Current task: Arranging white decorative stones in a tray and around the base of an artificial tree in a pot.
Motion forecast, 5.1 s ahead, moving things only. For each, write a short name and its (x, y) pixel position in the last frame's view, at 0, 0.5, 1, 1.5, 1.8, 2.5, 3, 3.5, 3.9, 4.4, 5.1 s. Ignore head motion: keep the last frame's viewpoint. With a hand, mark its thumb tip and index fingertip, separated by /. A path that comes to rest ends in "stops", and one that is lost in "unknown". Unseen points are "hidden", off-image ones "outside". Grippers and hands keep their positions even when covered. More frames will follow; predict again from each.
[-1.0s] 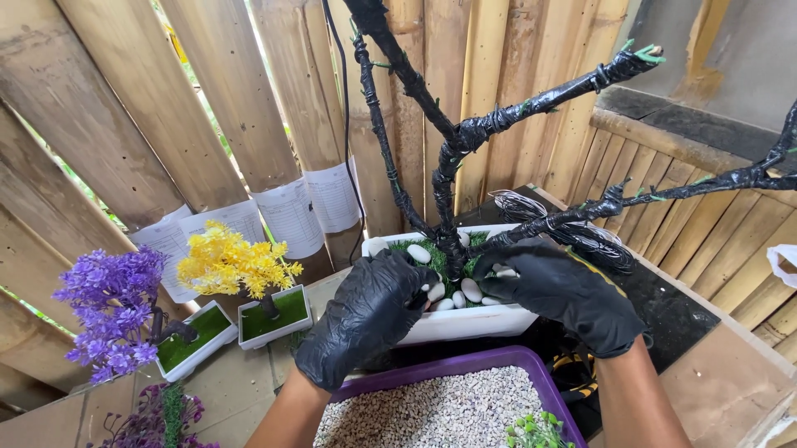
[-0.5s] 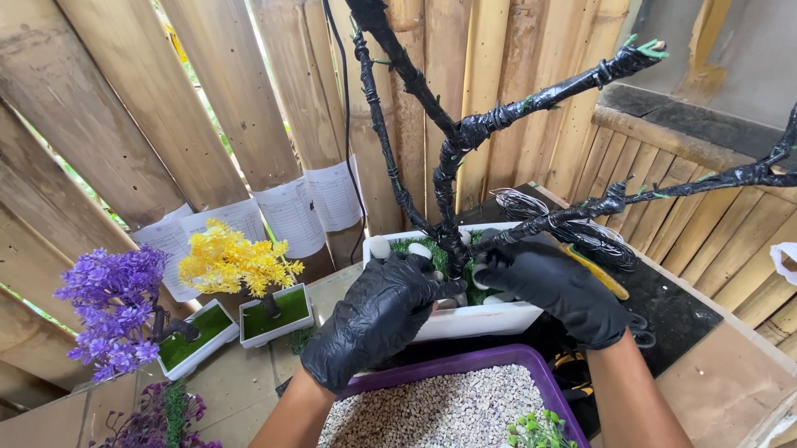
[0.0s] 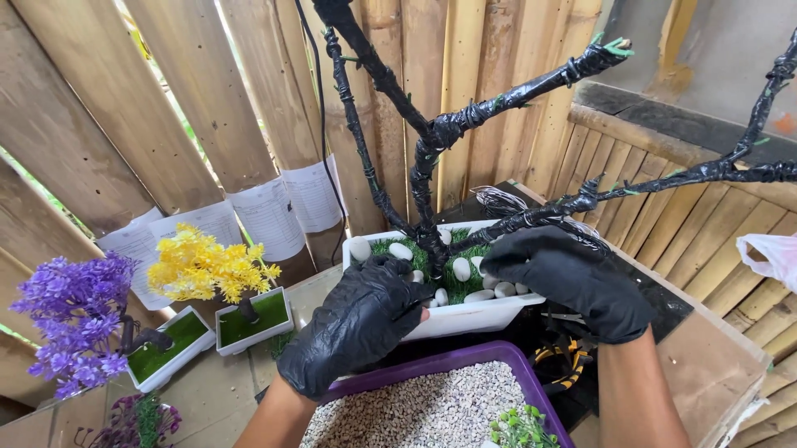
long flat white stone: (479, 296) (479, 296) (479, 296) (479, 296) (479, 296) (479, 296) (475, 299) (479, 279) (469, 289) stops
rounded white stone: (504, 289) (504, 289) (504, 289) (504, 289) (503, 290) (488, 275) (487, 275) (487, 275) (487, 275) (471, 269) (469, 271)
left hand: (425, 304)/(415, 304) (420, 321)/(419, 289) (428, 299)/(425, 283) (429, 289)/(426, 276) (426, 290)/(426, 276) (425, 291)/(425, 276) (426, 293)/(427, 283) (415, 278)/(417, 278) (415, 285)/(417, 262) (416, 286)/(416, 268) (391, 304)/(396, 274)
right hand: (490, 267)/(480, 261) (470, 291)/(484, 297) (494, 295)/(477, 277) (473, 273)/(466, 271) (486, 283)/(488, 278) (481, 270)/(475, 268) (451, 318)/(464, 297) (478, 265)/(462, 259) (479, 262)/(478, 252) (460, 278)/(476, 260) (448, 265)/(467, 260)

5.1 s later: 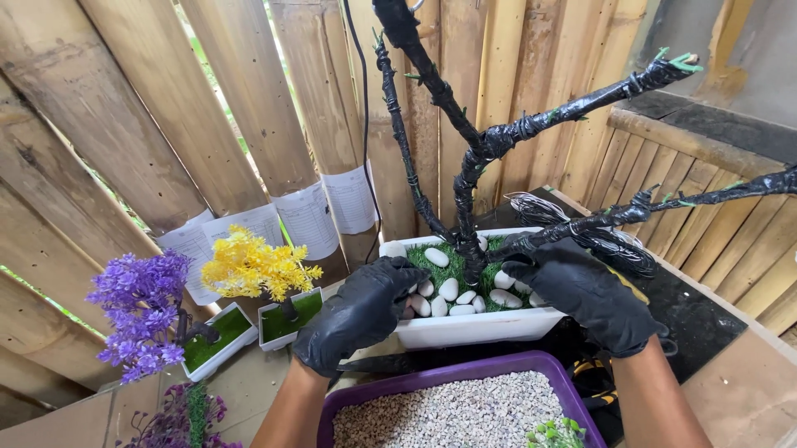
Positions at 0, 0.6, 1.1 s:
left hand: (426, 309)/(430, 280) (430, 273)/(444, 264) (420, 264)/(434, 253)
right hand: (484, 273)/(503, 268) (505, 257)/(518, 244) (500, 250)/(501, 229)

